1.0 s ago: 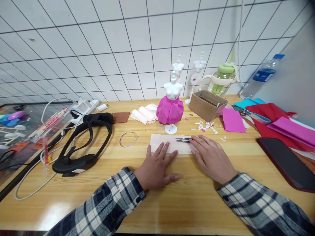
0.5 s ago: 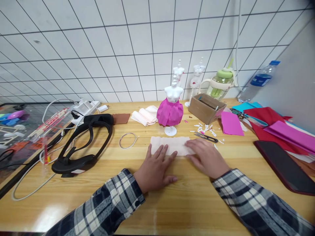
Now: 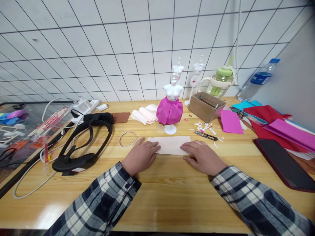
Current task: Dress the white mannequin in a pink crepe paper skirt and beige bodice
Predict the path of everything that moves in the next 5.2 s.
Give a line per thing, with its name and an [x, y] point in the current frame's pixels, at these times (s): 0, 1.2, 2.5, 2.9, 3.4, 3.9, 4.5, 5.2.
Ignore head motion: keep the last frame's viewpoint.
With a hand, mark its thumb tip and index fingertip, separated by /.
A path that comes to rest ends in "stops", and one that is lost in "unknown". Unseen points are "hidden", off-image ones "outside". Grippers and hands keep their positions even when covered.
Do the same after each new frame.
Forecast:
beige crepe paper strip: [170, 145] [171, 144] [175, 145] [175, 144] [174, 144] [175, 150] [173, 151] [173, 145]
left hand: [156, 153]/[162, 149] [155, 141]/[155, 132] [168, 162]/[171, 148] [168, 164]/[172, 147] unknown
right hand: [185, 157]/[180, 148] [185, 141]/[184, 138] [190, 139]/[187, 133] [183, 150]/[180, 135] [182, 158]/[179, 143] [191, 144]/[190, 144] [183, 155]/[179, 151] [188, 143]/[186, 145]

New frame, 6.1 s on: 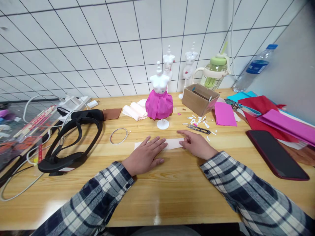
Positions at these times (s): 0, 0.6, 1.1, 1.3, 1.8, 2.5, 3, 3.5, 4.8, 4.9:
beige crepe paper strip: [167, 144] [166, 145] [167, 143] [168, 143] [162, 145] [158, 144] [160, 143] [160, 144] [166, 143] [166, 143]
left hand: [164, 161]/[169, 144] [165, 165]/[170, 145] [164, 165]/[170, 146] [165, 165]/[170, 146] [156, 160]/[157, 140] [149, 151]/[144, 132] [146, 147]/[148, 146] [146, 147]/[147, 146] [161, 162]/[166, 151] [162, 160]/[166, 146]
right hand: [181, 142]/[177, 132] [170, 152]/[167, 137] [179, 148]/[179, 135] [175, 148]/[176, 132] [173, 153]/[170, 138] [177, 147]/[173, 135] [180, 147]/[178, 146] [181, 147]/[179, 148] [181, 140]/[177, 141] [183, 137]/[179, 137]

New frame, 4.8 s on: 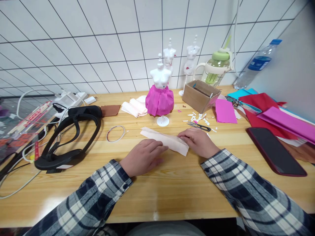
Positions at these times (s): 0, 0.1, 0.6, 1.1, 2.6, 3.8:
black thread snips: [200, 127] [200, 127] [199, 127] [192, 122] [173, 130] [173, 130]
thin roll of double-sided tape: [116, 134] [116, 134] [116, 134] [116, 134] [116, 134] [153, 144]
left hand: [161, 159]/[166, 148] [162, 157]/[165, 143] [155, 148]/[159, 146] [159, 151]/[161, 145] [148, 164]/[150, 142] [158, 159]/[163, 156]
right hand: [181, 137]/[177, 138] [183, 134]/[179, 134] [203, 129]/[205, 127] [198, 126]/[190, 120] [183, 140]/[183, 138] [158, 154]/[161, 134]

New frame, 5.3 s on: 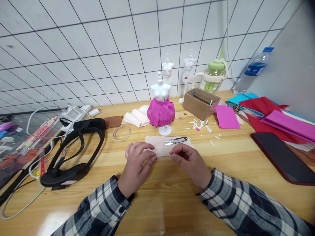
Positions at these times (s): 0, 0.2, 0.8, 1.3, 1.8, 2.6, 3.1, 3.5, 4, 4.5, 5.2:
thin roll of double-sided tape: [122, 133] [122, 133] [122, 133] [122, 133] [122, 133] [122, 133] [122, 133] [122, 133] [120, 132] [126, 130] [156, 149]
left hand: [154, 157]/[156, 159] [152, 158]/[155, 160] [135, 139]/[139, 142] [143, 143]/[143, 139] [147, 148]/[146, 139] [146, 149]/[144, 136] [149, 155]/[153, 149] [152, 160]/[154, 155] [129, 142]/[130, 135] [128, 140]/[127, 139] [155, 163]/[162, 159]
right hand: [171, 154]/[170, 150] [171, 156]/[174, 134] [152, 148]/[151, 145] [149, 151]/[151, 150] [150, 150]/[152, 150] [165, 150]/[162, 146] [168, 157]/[160, 156] [169, 157]/[163, 156] [175, 155]/[171, 155] [170, 156]/[166, 152] [163, 160]/[163, 145]

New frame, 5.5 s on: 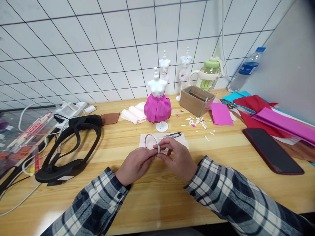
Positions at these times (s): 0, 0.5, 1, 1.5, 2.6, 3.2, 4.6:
right hand: [158, 155]/[159, 147] [158, 158]/[156, 144] [159, 157]/[156, 149] [158, 157]/[157, 156] [160, 160]/[156, 165] [159, 154]/[159, 142] [159, 152]/[162, 140]

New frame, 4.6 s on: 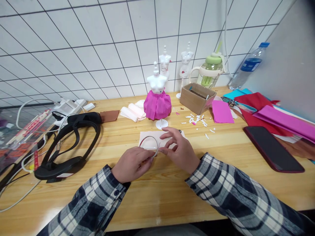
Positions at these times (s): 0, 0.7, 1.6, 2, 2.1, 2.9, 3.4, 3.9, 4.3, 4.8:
black thread snips: [178, 132] [178, 132] [178, 132] [178, 132] [178, 132] [178, 132] [178, 132] [178, 132] [178, 132] [172, 134]
thin roll of double-sided tape: [149, 146] [140, 140] [118, 131] stops
left hand: [151, 158]/[156, 155] [139, 144]/[140, 146] [140, 144]/[141, 134] [147, 148]/[149, 149] [148, 149]/[150, 150] [151, 151]/[156, 148] [154, 152]/[158, 148] [157, 154]/[161, 147] [156, 154]/[161, 147] [154, 152]/[160, 146]
right hand: [159, 150]/[162, 138] [160, 146]/[162, 149] [163, 148]/[165, 149] [166, 143]/[164, 131] [163, 148]/[160, 134] [167, 144]/[165, 147] [166, 142]/[165, 144] [169, 140]/[167, 137] [170, 143]/[170, 138] [176, 135]/[179, 134]

